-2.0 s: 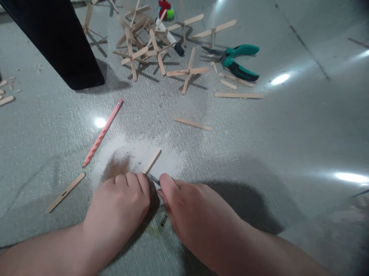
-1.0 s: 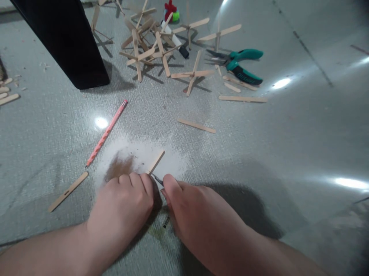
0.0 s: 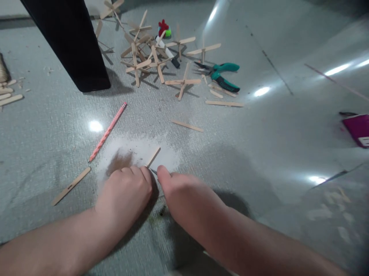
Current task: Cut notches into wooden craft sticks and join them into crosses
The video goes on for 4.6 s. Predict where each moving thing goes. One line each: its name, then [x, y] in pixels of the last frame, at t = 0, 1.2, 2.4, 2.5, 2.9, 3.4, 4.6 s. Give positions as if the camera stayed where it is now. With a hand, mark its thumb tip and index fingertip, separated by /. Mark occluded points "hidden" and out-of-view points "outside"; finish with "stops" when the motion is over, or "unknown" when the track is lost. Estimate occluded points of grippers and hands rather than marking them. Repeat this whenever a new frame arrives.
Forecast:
yellow and black utility knife: [155, 172] [190, 147] [205, 140] [205, 140] [199, 142] [196, 146] [176, 158]
wooden craft stick: [148, 165] [165, 167] [176, 165] [175, 165] [169, 162] [165, 169] [158, 188]
left hand: [127, 180]/[134, 188] [158, 176]/[144, 191] [137, 159]/[140, 158] [138, 158]/[139, 158] [104, 143]/[103, 143] [42, 144]/[34, 134] [162, 212]/[153, 176]
right hand: [178, 189]/[161, 184] [170, 148]/[177, 141] [181, 143]/[188, 130] [181, 142]/[188, 129] [175, 143]/[182, 130] [172, 148]/[179, 133] [152, 167]/[160, 150]

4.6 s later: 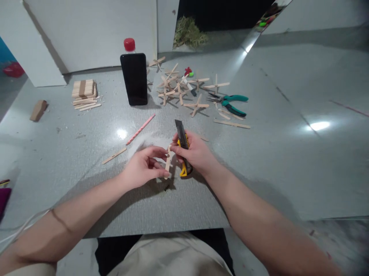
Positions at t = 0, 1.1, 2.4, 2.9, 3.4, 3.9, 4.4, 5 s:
yellow and black utility knife: [183, 146] [192, 145] hidden hidden [172, 162] [173, 159] [175, 151] [179, 143]
wooden craft stick: [168, 163] [183, 149] [162, 161] [161, 161] [161, 160] [159, 156] [158, 151] [164, 146]
left hand: [169, 175]/[166, 156] [161, 158]/[160, 144] [165, 169]/[166, 145] unknown
right hand: [167, 147]/[174, 141] [180, 141]/[185, 136] unknown

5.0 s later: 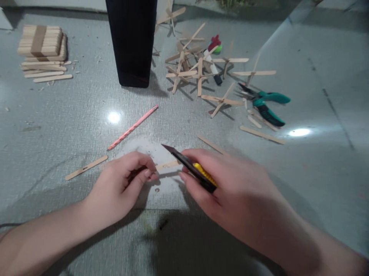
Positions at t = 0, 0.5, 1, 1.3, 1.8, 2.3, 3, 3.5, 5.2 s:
yellow and black utility knife: [192, 168] [187, 170] [187, 206] [174, 204] [161, 193] [161, 191] [162, 190] [160, 190] [156, 183]
wooden craft stick: [165, 166] [161, 177] [153, 180] [153, 181] [151, 180] [152, 179] [152, 177] [152, 178] [153, 175]
left hand: [149, 169]/[153, 174] [147, 186]/[153, 179] [144, 198]/[151, 183] [145, 195]/[149, 182] [146, 198]/[152, 184] [147, 198]/[152, 185] [148, 195]/[153, 185] [147, 195]/[152, 178] [141, 188]/[145, 190]
right hand: [188, 170]/[178, 163] [186, 174]/[177, 171] [192, 216]/[176, 194] [186, 215]/[167, 186] [186, 221]/[162, 192] [182, 222]/[161, 190] [179, 218]/[157, 190] [177, 209]/[163, 190] [171, 201]/[163, 199]

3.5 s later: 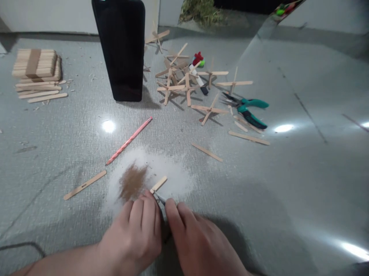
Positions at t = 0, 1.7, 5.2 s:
yellow and black utility knife: [162, 201] [157, 194] [156, 187]
wooden craft stick: [153, 190] [153, 186] [154, 181]
left hand: [150, 209]/[153, 190] [143, 202]/[147, 203] [133, 196]/[137, 200]
right hand: [180, 220]/[165, 201] [173, 211]/[166, 210] [171, 214]/[161, 195]

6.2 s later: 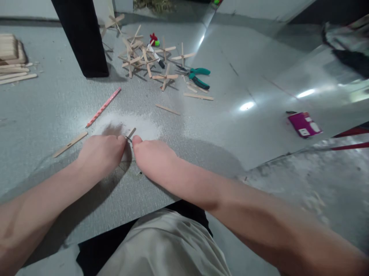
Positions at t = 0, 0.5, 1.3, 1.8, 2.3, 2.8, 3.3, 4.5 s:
yellow and black utility knife: [132, 142] [131, 141] [160, 131] [159, 132] [160, 134] [159, 134] [158, 134] [156, 135]
wooden craft stick: [129, 136] [128, 137] [136, 138] [140, 143] [140, 144] [140, 144] [140, 141] [137, 136]
left hand: [116, 148]/[115, 153] [117, 145]/[115, 152] [124, 144]/[122, 155] [133, 147]/[124, 159] [133, 149]/[129, 160] [135, 150]/[126, 163] [135, 148]/[129, 162] [138, 146]/[135, 142]

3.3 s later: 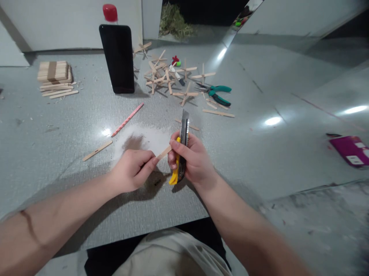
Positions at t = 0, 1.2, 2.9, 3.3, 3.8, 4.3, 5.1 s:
yellow and black utility knife: [181, 149] [178, 149] hidden [190, 147] [193, 149] [182, 142] [173, 149]
wooden craft stick: [163, 154] [158, 148] [149, 153] [151, 155] [146, 155] [149, 145] [155, 151]
left hand: [156, 160]/[149, 173] [158, 157]/[155, 153] [154, 160]/[156, 144] [154, 164]/[157, 142] [155, 165]/[147, 145] [145, 135]/[148, 139] [147, 140]/[148, 142]

